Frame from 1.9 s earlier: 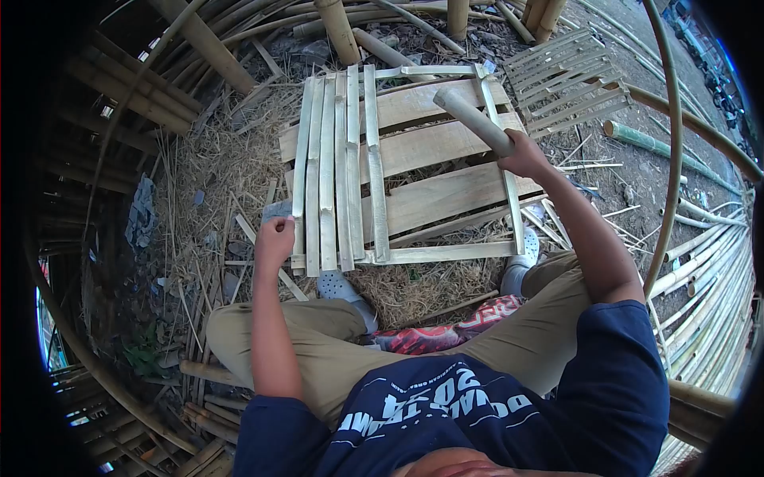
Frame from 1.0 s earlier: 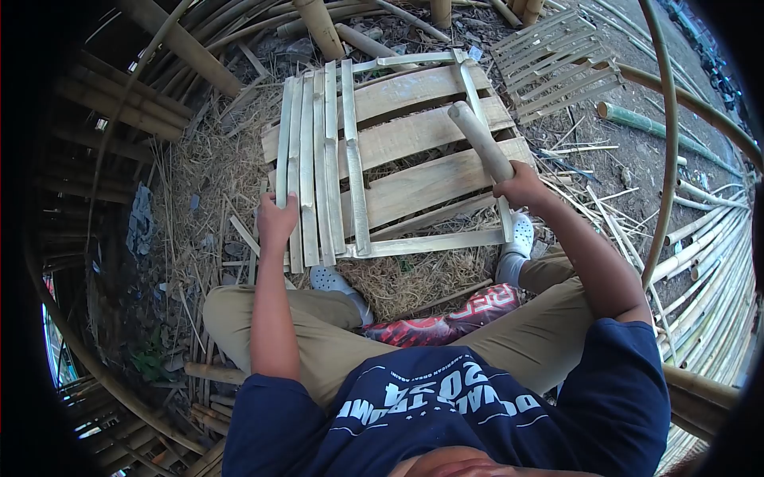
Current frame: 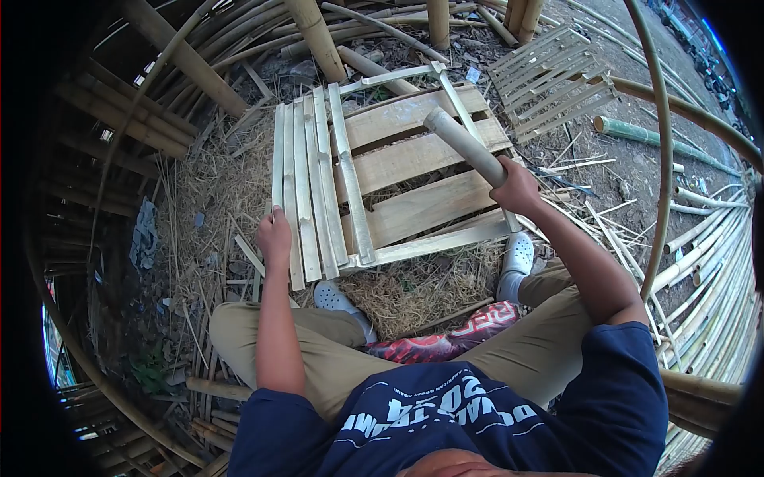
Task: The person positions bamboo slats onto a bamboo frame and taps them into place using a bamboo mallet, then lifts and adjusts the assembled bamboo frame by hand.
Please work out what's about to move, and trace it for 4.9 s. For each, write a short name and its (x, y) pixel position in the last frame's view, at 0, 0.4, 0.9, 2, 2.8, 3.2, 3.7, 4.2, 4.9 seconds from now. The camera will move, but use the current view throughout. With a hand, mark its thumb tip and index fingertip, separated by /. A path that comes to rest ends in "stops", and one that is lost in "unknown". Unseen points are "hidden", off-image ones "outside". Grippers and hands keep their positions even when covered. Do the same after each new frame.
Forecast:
bamboo tube mallet: (466, 148) (452, 116) (421, 121) (470, 137) (447, 166) (445, 159) (435, 139) (440, 80) (413, 85)
partly slatted bamboo frame: (382, 171) (361, 158) (337, 181) (346, 191) (341, 189) (340, 186) (334, 189) (328, 187) (335, 202)
loose pale bamboo slat: (347, 171) (337, 164) (324, 188) (322, 201) (321, 199) (320, 199) (315, 198) (323, 184) (331, 197)
left hand: (275, 207)/(280, 219) (256, 218)/(284, 214) (266, 238)/(280, 223) (274, 258)/(287, 252) (248, 233)/(265, 229) (255, 235)/(264, 229) (254, 240)/(262, 232) (272, 251)/(274, 242) (317, 286)/(312, 275)
right hand: (497, 192)/(494, 163) (491, 152)/(484, 125) (467, 143)/(454, 121) (454, 194)/(472, 175) (438, 215)/(454, 199) (437, 208)/(454, 191) (428, 191)/(446, 169) (435, 134)/(444, 117) (417, 129)/(425, 110)

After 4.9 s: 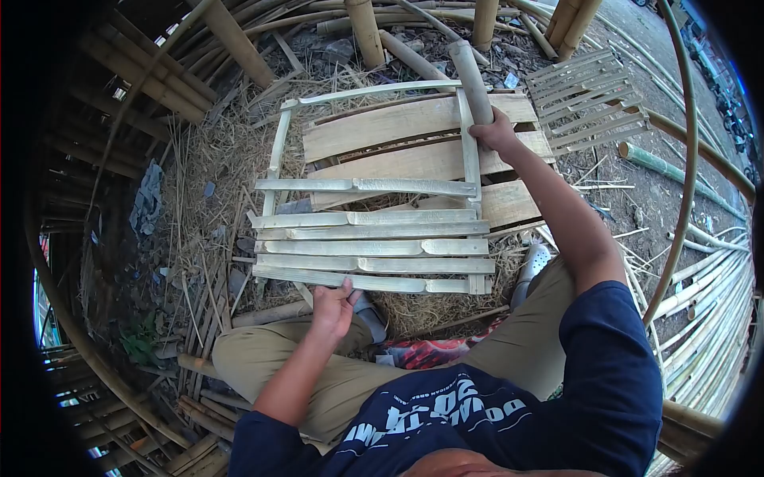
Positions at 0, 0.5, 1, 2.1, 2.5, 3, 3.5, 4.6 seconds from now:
bamboo tube mallet: (472, 85) (481, 100) (500, 170) (490, 173) (484, 176) (493, 154) (437, 157) (455, 160)
loose pale bamboo slat: (366, 185) (367, 186) (366, 186) (359, 193) (352, 194) (355, 193) (355, 194) (369, 194)
left hand: (347, 279)/(341, 267) (356, 277)/(357, 271) (416, 321)/(412, 320) (338, 194)/(335, 184) (294, 196)/(286, 186) (272, 216)/(256, 219) (274, 216)/(256, 225) (275, 219)/(260, 235)
right hand: (470, 129)/(477, 111) (493, 148)/(501, 130) (501, 223)/(505, 208) (481, 234)/(488, 209) (479, 236)/(486, 213) (479, 208)/(493, 192) (464, 206)/(468, 174) (482, 200)/(489, 172)

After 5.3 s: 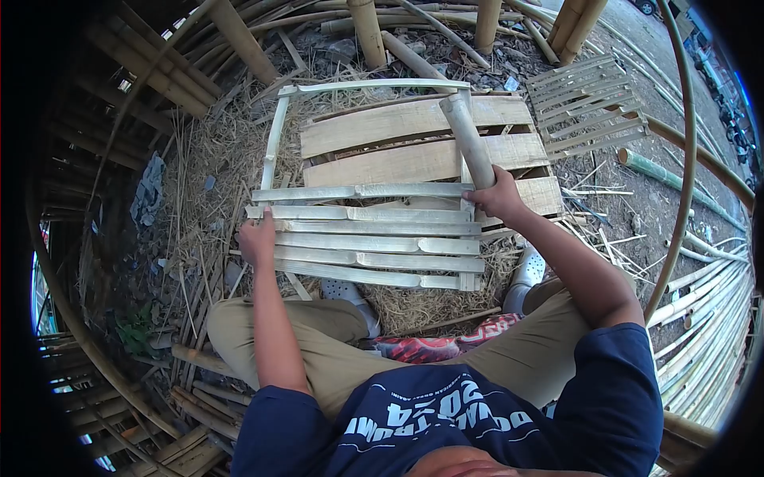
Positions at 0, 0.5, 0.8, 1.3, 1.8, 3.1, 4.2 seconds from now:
bamboo tube mallet: (468, 142) (471, 120) (474, 123) (477, 132) (500, 132) (523, 185) (523, 182)
partly slatted bamboo frame: (369, 186) (371, 176) (375, 177) (377, 180) (383, 177) stops
left hand: (268, 208)/(253, 223) (276, 216)/(268, 231) (281, 220)/(270, 235) (282, 223)/(266, 228) (444, 191)/(449, 168) (458, 191)/(461, 175) (457, 193)/(460, 177)
right hand: (463, 195)/(478, 178) (468, 174)/(482, 157) (471, 172)/(483, 160) (475, 181)/(489, 169) (507, 186)/(520, 170) (536, 233)/(549, 220) (530, 232)/(542, 219)

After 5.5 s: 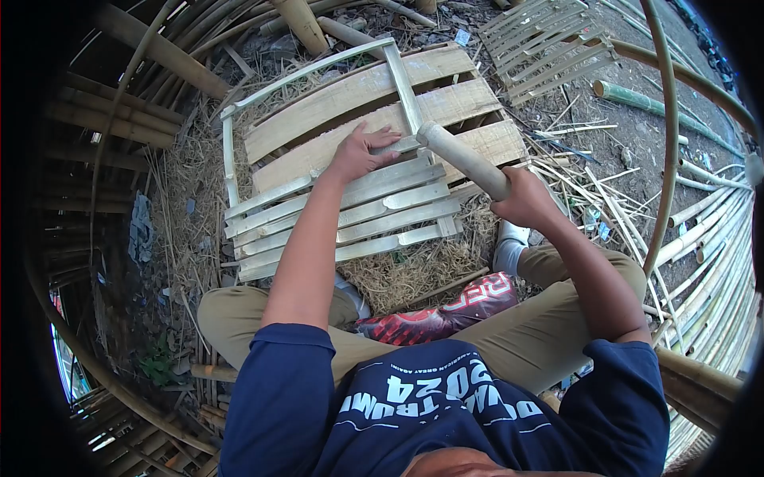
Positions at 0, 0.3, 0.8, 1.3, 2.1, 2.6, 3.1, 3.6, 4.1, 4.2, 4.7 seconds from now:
bamboo tube mallet: (463, 160) (461, 154) (469, 150) (461, 138) (457, 146) (458, 127) (452, 137) (454, 151) (449, 139) (453, 137) (469, 111)
right hand: (498, 206)/(503, 186) (498, 200)/(504, 180) (505, 200)/(511, 186) (493, 185)/(503, 166) (493, 188)/(502, 169) (490, 183)/(501, 161) (493, 178)/(500, 157) (495, 194)/(500, 170) (493, 185)/(499, 164) (494, 184)/(500, 162) (493, 172)/(505, 149)

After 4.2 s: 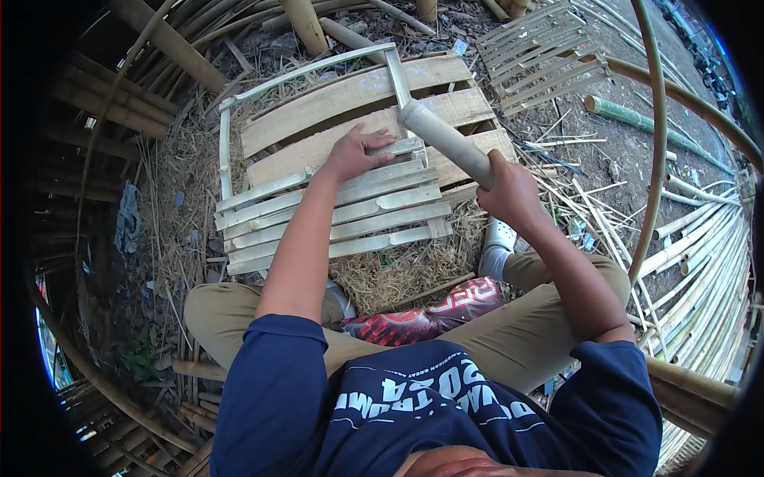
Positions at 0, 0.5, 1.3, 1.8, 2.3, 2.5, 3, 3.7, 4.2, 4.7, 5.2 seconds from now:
bamboo tube mallet: (448, 142) (466, 117) (448, 143) (449, 149) (488, 110) (457, 136) (458, 161) (455, 156) (454, 155) (445, 152) (438, 134)
right hand: (485, 189)/(492, 168) (485, 176)/(497, 155) (488, 187)/(495, 170) (491, 185)/(497, 166) (486, 168)/(502, 152) (488, 185)/(497, 168) (498, 203)/(501, 183) (497, 196)/(498, 176) (494, 196)/(497, 175) (488, 189)/(488, 167) (486, 176)/(489, 157)

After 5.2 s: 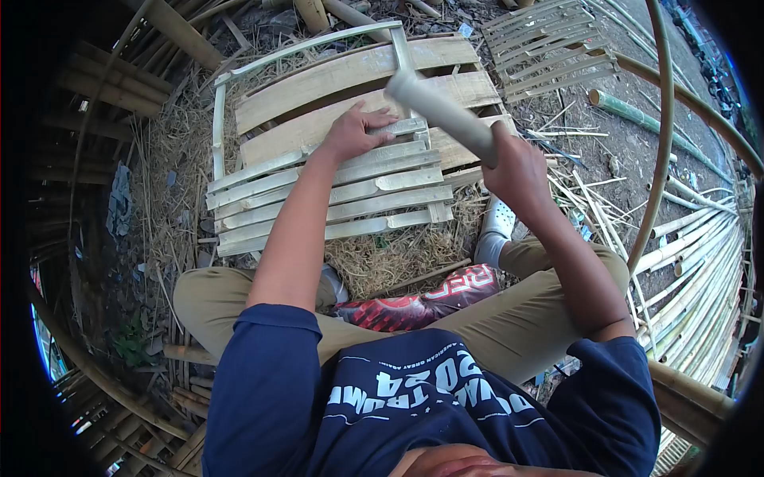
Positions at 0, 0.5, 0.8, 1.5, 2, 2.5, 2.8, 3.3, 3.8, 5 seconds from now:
bamboo tube mallet: (444, 114) (451, 130) (453, 119) (452, 115) (455, 131) (454, 121) (451, 131) (458, 115) (457, 111) (469, 131)
right hand: (492, 161)/(497, 142) (494, 170)/(500, 150) (495, 164)/(501, 147) (495, 160)/(502, 144) (498, 172)/(501, 154) (495, 169)/(501, 154) (497, 174)/(501, 157) (496, 160)/(503, 143) (493, 158)/(502, 139) (513, 169)/(515, 147)

